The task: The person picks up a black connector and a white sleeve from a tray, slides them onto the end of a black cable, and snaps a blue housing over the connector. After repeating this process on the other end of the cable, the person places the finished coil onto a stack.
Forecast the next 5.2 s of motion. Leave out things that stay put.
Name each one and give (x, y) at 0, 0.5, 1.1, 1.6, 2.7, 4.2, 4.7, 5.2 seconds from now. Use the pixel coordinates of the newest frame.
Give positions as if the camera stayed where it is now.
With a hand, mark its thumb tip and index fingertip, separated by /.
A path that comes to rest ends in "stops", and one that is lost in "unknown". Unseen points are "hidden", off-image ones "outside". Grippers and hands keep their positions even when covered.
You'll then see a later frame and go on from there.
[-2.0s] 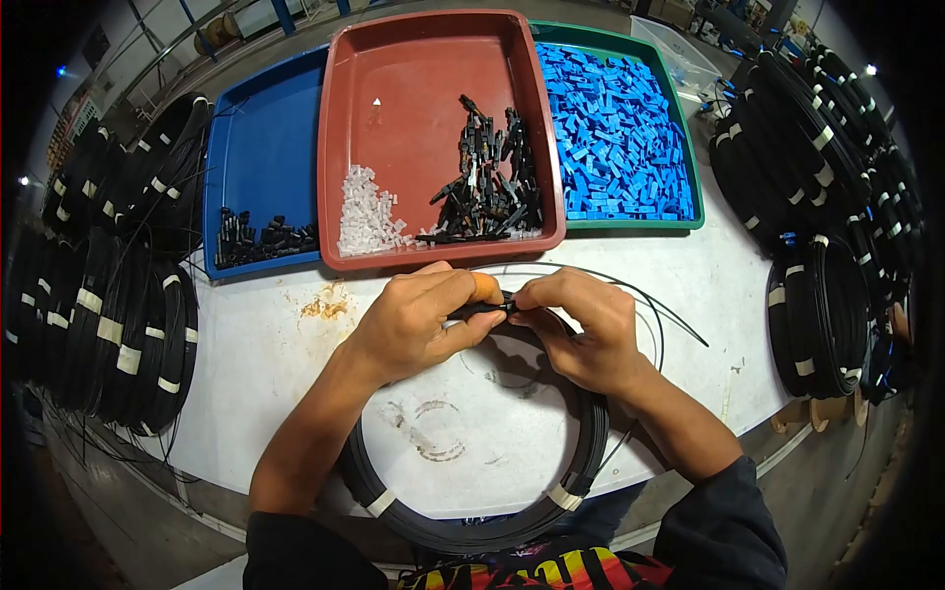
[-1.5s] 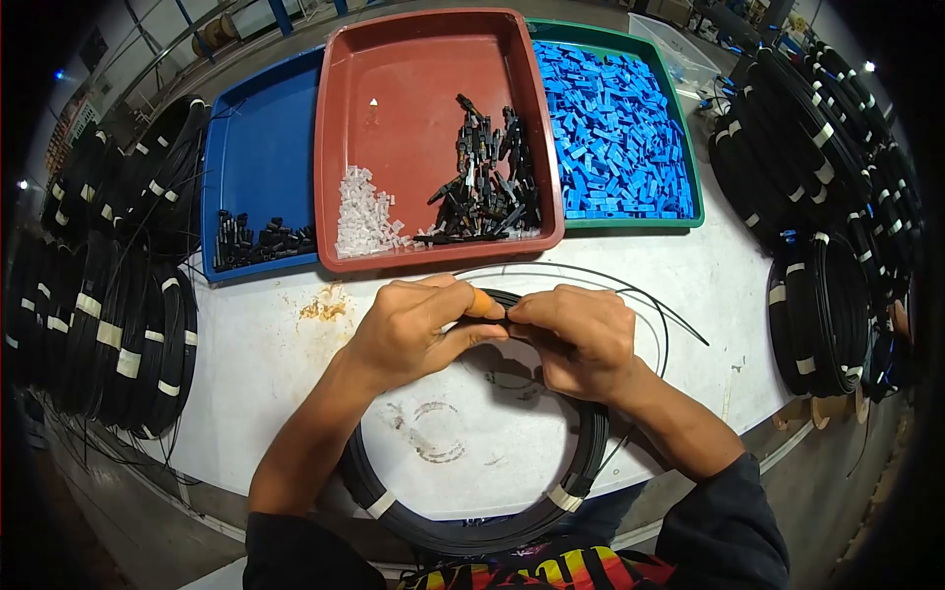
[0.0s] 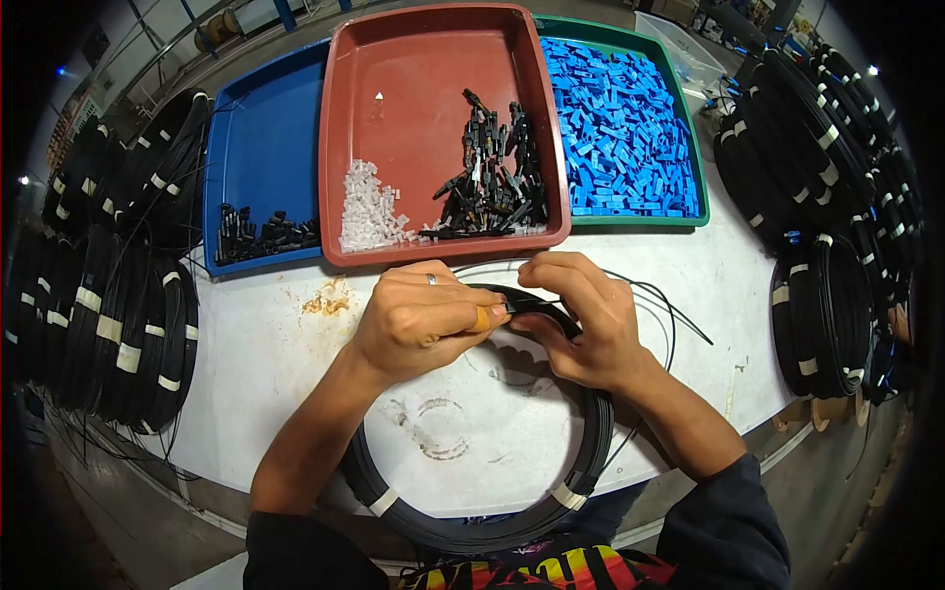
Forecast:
black cable coil: (477, 420) (476, 420) (476, 420) (477, 419) (496, 433) (485, 402) stops
left hand: (503, 318)/(491, 319) (480, 304)/(481, 271) (481, 314)/(484, 272) (482, 321)/(492, 285) (481, 330)/(505, 284) (372, 194)/(385, 190) (367, 208)/(387, 197) (361, 204)/(372, 202)
right hand: (529, 309)/(525, 291) (552, 306)/(534, 292) (557, 315)/(513, 301) (557, 336)/(508, 308) (538, 299)/(524, 287) stops

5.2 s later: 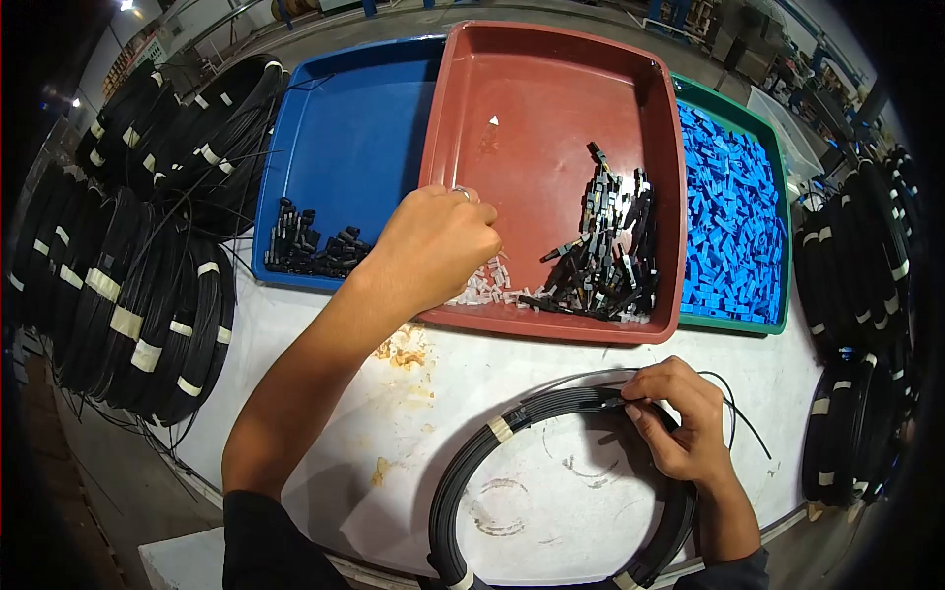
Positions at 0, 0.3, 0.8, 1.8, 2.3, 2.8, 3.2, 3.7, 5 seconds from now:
black cable coil: (563, 501) (560, 501) (564, 504) (570, 503) (568, 502) (566, 497) (566, 499) (580, 516) (585, 522)
black connector: (614, 403) (615, 399) (612, 399) (614, 401) (613, 401) (614, 402) (614, 401) (617, 401) (635, 394)
left hand: (460, 248)/(472, 248) (470, 254)/(485, 252) (485, 254)/(488, 251) (480, 258)/(488, 250) (474, 235)/(490, 230) (496, 252)/(503, 247) (494, 253)/(496, 248) (535, 268)/(533, 252) (589, 396)/(598, 380)
right hand: (632, 409)/(630, 395) (632, 407)/(629, 393) (633, 409)/(630, 393) (632, 411)/(629, 395) (632, 409)/(629, 392) (631, 409)/(629, 392) (632, 410)/(630, 393) (639, 410)/(638, 397) (649, 404)/(659, 391)

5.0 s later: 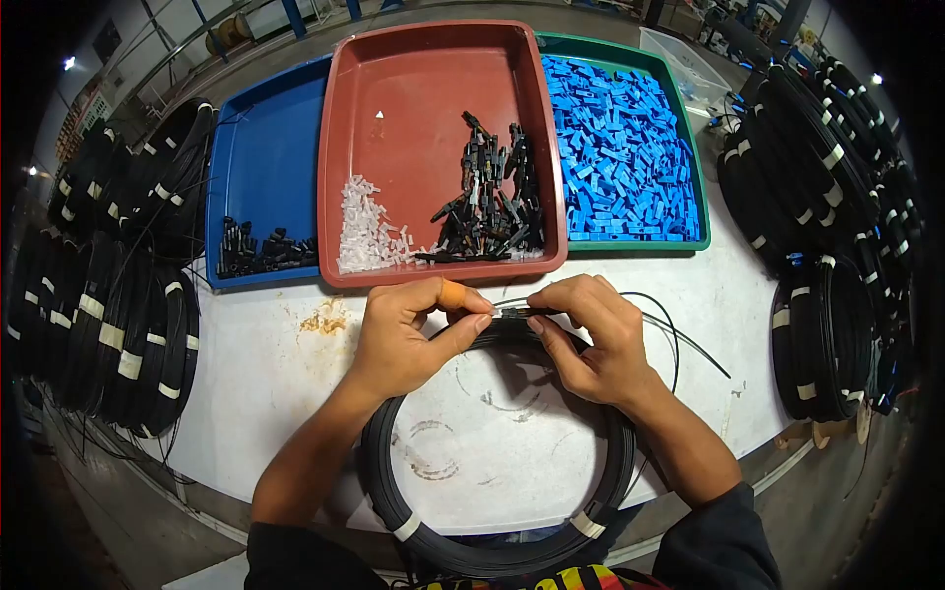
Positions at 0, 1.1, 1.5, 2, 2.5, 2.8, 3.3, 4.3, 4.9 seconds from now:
black connector: (515, 313) (513, 320) (510, 321) (505, 339) (499, 350) (498, 351) (498, 350) (497, 351) (499, 342)
left hand: (476, 324)/(479, 306) (478, 323)/(484, 310) (481, 328)/(488, 315) (493, 360)/(496, 321) (490, 368)/(490, 334) (497, 368)/(491, 336) (491, 367)/(489, 338) (494, 368)/(489, 339) (498, 368)/(493, 327)
right hand: (537, 322)/(536, 305) (533, 329)/(533, 315) (534, 329)/(532, 316) (538, 338)/(529, 327) (532, 352)/(529, 341) (530, 352)/(531, 342) (533, 352)/(531, 341) (534, 353)/(533, 343) (525, 349)/(526, 335)

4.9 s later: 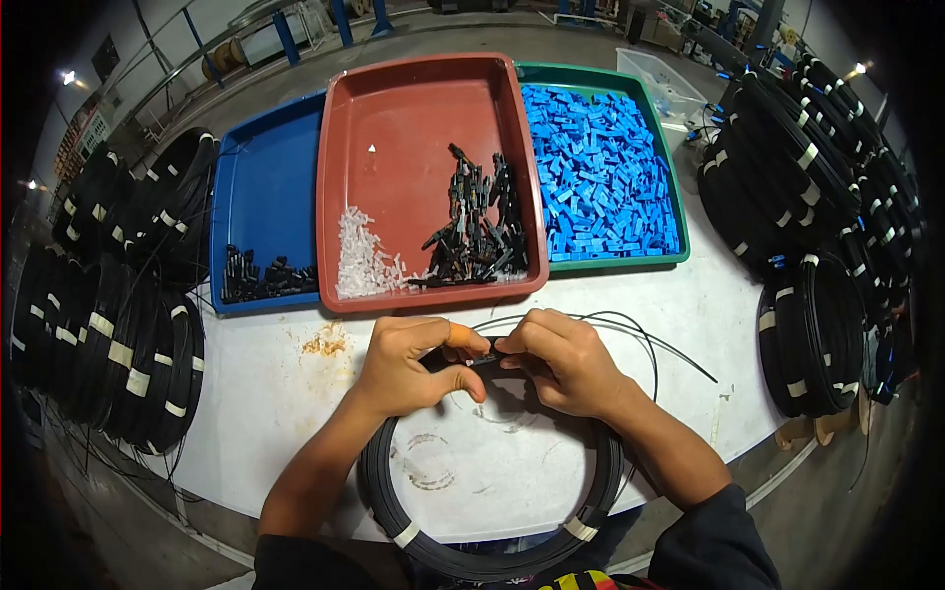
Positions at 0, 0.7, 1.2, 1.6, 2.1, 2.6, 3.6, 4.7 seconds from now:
black cable coil: (490, 460) (524, 446) (536, 386) (534, 391) (490, 463) (479, 467) (488, 456) (485, 459)
black connector: (486, 357) (495, 338) (497, 335) (498, 332) (499, 329) (488, 341) (489, 357) (493, 366)
blue connector housing: hidden hidden hidden hidden (457, 262) (454, 340) (462, 348) (464, 354)
left hand: (486, 381)/(480, 344) (501, 332)/(492, 297) (599, 177)/(620, 177) (610, 178)/(623, 178) (477, 276)/(470, 257) (477, 358)/(468, 334) (471, 359)/(472, 349) (482, 367)/(476, 354)
right hand: (511, 364)/(510, 350) (510, 364)/(515, 346) (510, 372)/(504, 350) (509, 369)/(508, 350) (515, 341)/(515, 327) (506, 353)/(509, 338) (517, 371)/(488, 349) (504, 379)/(490, 359)

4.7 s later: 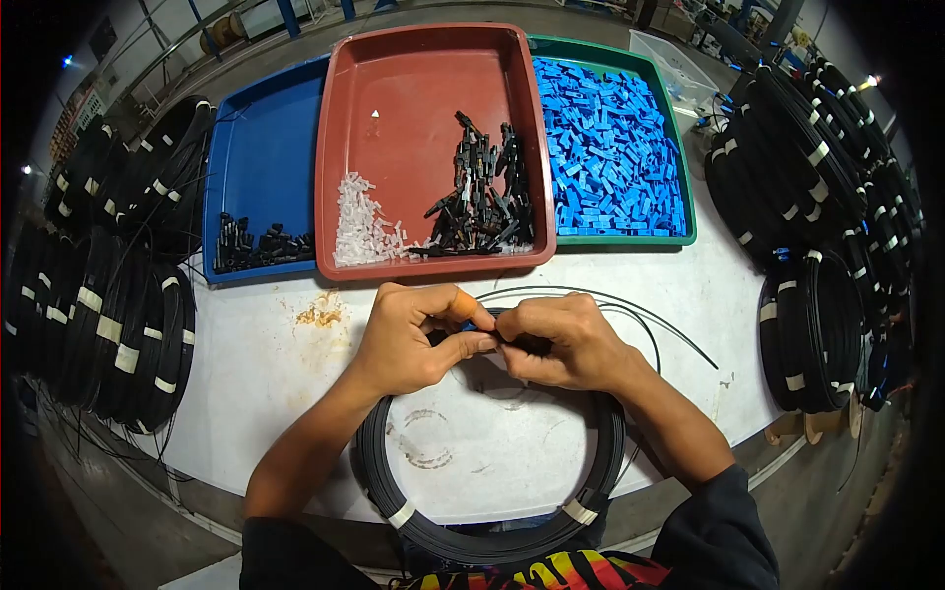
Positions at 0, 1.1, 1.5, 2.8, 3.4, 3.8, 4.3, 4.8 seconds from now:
black connector: (498, 339) (496, 314) (506, 301) (507, 309) (508, 330) stops
white translucent sleeve: hidden (481, 313) (484, 303) hidden (457, 344) (460, 341) hidden hidden
blue connector housing: (468, 326) (461, 302) (461, 306) (478, 311) (483, 337) (485, 332) hidden hidden
left hand: (486, 340)/(480, 326) (474, 315)/(469, 294) (476, 318)/(471, 294) (485, 330)/(476, 297) (494, 344)/(481, 310) (499, 340)/(480, 301) (495, 337)/(491, 325) (495, 341)/(489, 337)
right hand: (509, 354)/(495, 332) (514, 331)/(516, 313) (536, 306)/(531, 288) (516, 323)/(535, 306) (534, 331)/(539, 333) (534, 333)/(532, 328) (529, 325)/(525, 318) (527, 331)/(517, 316)

